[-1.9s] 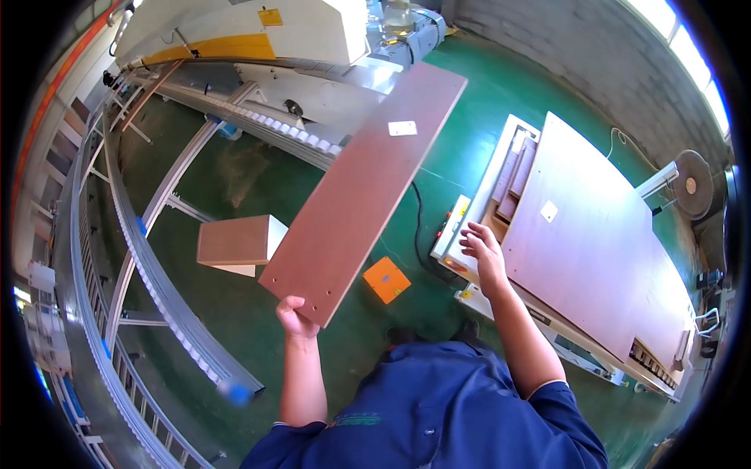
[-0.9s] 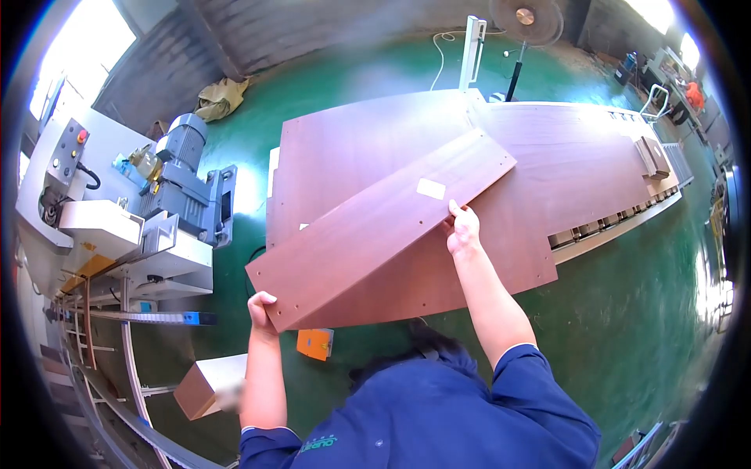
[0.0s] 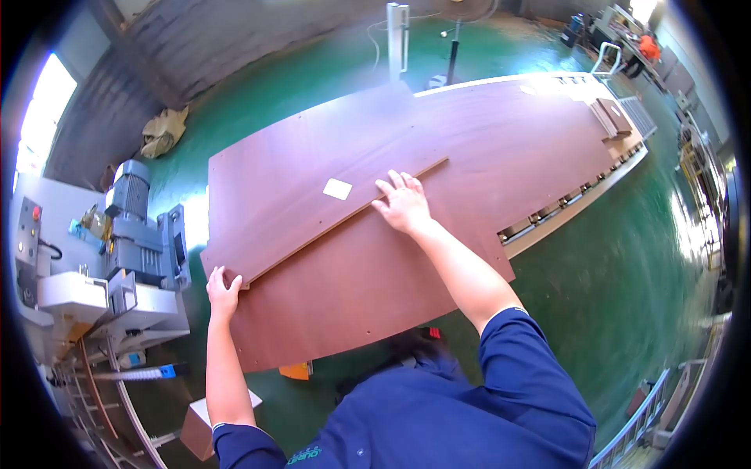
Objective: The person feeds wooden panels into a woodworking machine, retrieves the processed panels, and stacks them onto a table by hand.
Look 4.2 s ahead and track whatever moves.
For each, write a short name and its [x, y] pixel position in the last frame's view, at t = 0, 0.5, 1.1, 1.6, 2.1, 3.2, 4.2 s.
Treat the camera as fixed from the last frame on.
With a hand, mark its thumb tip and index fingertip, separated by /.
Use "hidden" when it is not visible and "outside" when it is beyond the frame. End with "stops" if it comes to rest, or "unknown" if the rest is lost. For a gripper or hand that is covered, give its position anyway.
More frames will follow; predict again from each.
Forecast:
narrow brown wooden panel: [323, 211] [381, 182] [488, 133] [509, 113] [497, 109] [492, 100] [492, 100]
long brown wooden panel: [94, 393] [94, 393] [94, 393] [94, 393] [94, 393] [94, 393] [145, 380]
left hand: [237, 280]/[220, 268] [304, 258]/[282, 239] [431, 186]/[424, 163] [442, 188]/[433, 168] [422, 221]/[409, 203] [260, 382]/[260, 386] [155, 446]/[156, 440]
right hand: [377, 202]/[381, 181] [389, 196]/[406, 177] [469, 145]/[488, 138] [502, 115]/[516, 109] [482, 112]/[497, 105] [456, 167]/[460, 153] [296, 282]/[302, 259]

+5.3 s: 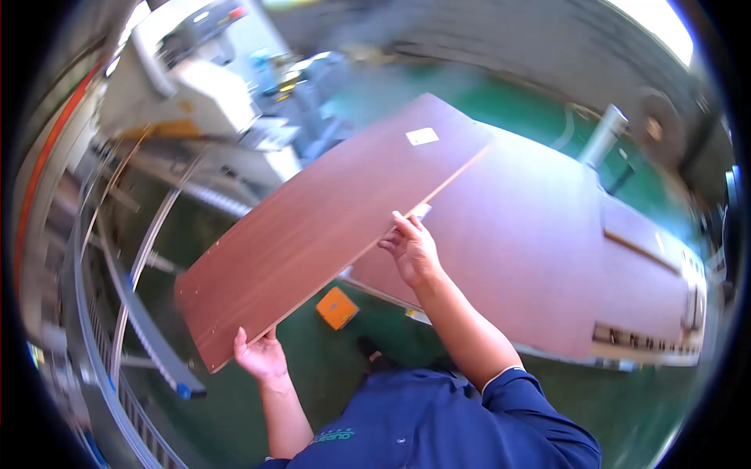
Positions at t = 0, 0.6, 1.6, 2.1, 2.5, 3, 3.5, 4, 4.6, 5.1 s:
narrow brown wooden panel: [643, 234] [643, 234] [643, 234] [643, 234] [643, 234] [644, 235] [645, 236] [649, 240] [644, 252] [644, 252]
long brown wooden panel: [329, 223] [600, 305] [666, 300] [666, 284] [661, 280] [659, 271] [658, 276] [657, 281] [649, 291] [649, 291]
left hand: [239, 329]/[239, 308] [515, 298]/[522, 294] [646, 312]/[646, 316] [647, 321]/[643, 318] [631, 319]/[630, 292] [640, 305]/[635, 279] unknown
right hand: [398, 216]/[394, 213] [626, 338]/[627, 333] [680, 330]/[678, 327] [669, 321]/[670, 320] [659, 269]/[664, 259] unknown

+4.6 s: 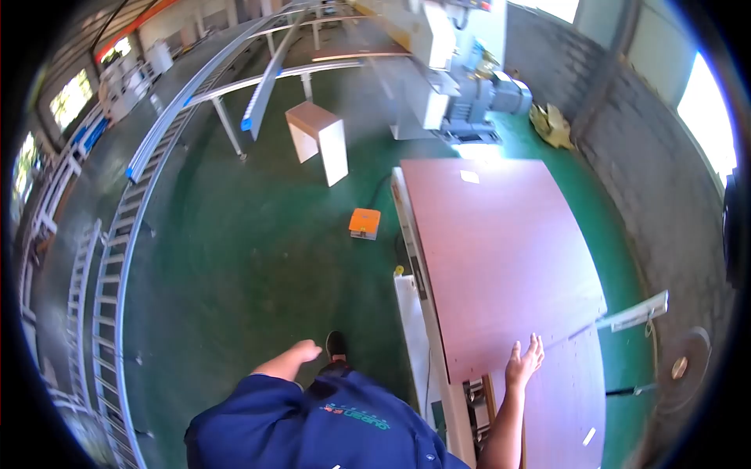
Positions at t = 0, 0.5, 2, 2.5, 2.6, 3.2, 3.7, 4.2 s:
brown wooden panel with central label: [364, 55] [364, 55] [373, 99] [424, 124] [437, 136] [527, 228] [556, 297] [595, 326]
left hand: [322, 351]/[316, 352] [291, 309]/[289, 313] [304, 94]/[314, 100] [347, 103]/[362, 104] [365, 105]/[381, 106] [472, 171]/[487, 176] [524, 235]/[524, 237] [532, 236]/[536, 242]
right hand: [518, 346]/[535, 336] [392, 231]/[401, 222] [357, 97]/[365, 96] [392, 119]/[405, 121] [407, 130]/[420, 133] [493, 236]/[506, 246] [511, 271]/[523, 290] [538, 299]/[552, 316]

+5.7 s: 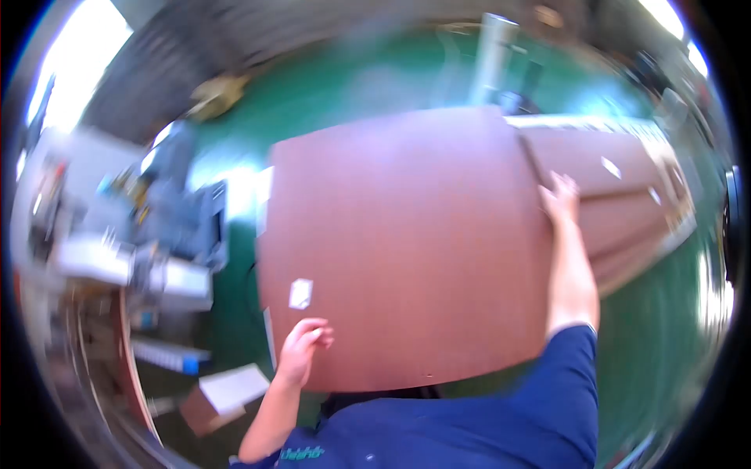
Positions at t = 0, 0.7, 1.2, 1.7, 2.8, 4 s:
brown wooden panel with central label: [133, 363] [133, 363] [150, 372] [161, 382] [485, 298] [609, 225]
left hand: [318, 333]/[325, 326] [202, 445]/[212, 440] [160, 437]/[171, 435] [179, 450]/[189, 446] [307, 346]/[321, 331] [485, 296]/[482, 308]
right hand: [544, 188]/[555, 173] [352, 290]/[349, 265] [234, 344]/[231, 328] [173, 394]/[180, 391] [487, 382]/[492, 363] [622, 250]/[621, 250]

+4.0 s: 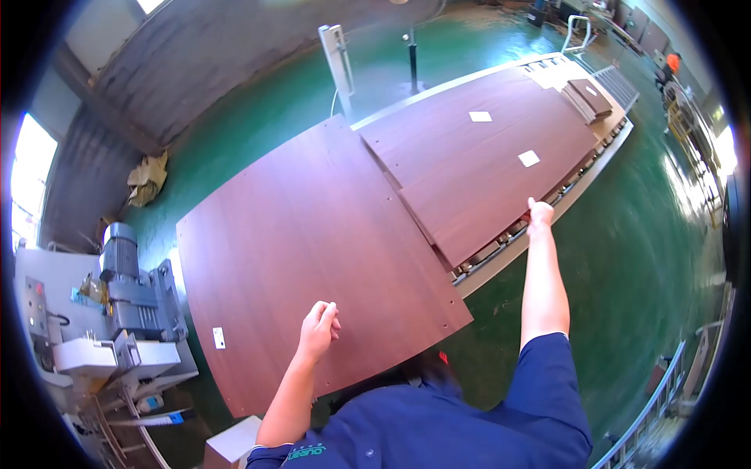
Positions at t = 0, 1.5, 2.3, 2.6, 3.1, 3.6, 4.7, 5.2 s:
brown wooden panel with central label: [507, 176] hidden hidden hidden hidden hidden [531, 156] [531, 156]
wide brown wooden panel: hidden [124, 467] [124, 467] [124, 467] [124, 467] [124, 467] [135, 448] [133, 454]
left hand: [331, 304]/[336, 315] [278, 443]/[283, 442] [298, 465]/[307, 459] outside outside outside outside outside
right hand: [530, 197]/[528, 197] [317, 315]/[322, 297] [228, 377]/[220, 368] [227, 376]/[221, 368] [224, 375]/[219, 369] [210, 390]/[206, 384] [173, 433]/[177, 431] [188, 444]/[184, 432]

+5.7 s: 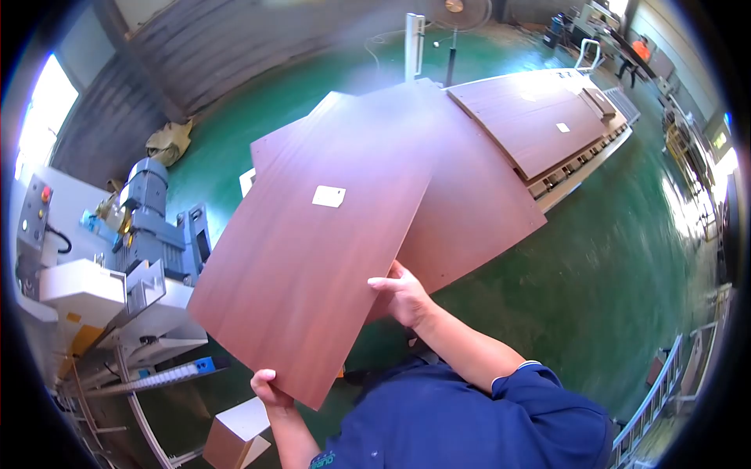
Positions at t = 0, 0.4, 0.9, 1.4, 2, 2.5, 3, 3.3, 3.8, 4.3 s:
wide brown wooden panel: [317, 240] [514, 134] [548, 123] [570, 98] [544, 89] [522, 92] [450, 156] [450, 156] hidden hidden
left hand: [270, 374]/[271, 340] [365, 238]/[378, 222] [444, 191]/[445, 195] [462, 182]/[463, 185] [404, 213]/[409, 209] [344, 266]/[351, 259] [314, 325]/[310, 320] [306, 391]/[302, 388] [291, 454]/[298, 450] outside/[211, 468]
right hand: [372, 282]/[369, 260] [490, 204]/[489, 187] [524, 200]/[534, 198] [494, 202]/[518, 184] [501, 143]/[515, 133] [500, 139]/[515, 129] [410, 240]/[405, 219] [311, 274]/[297, 259] [276, 353]/[262, 341] [277, 353]/[270, 340]

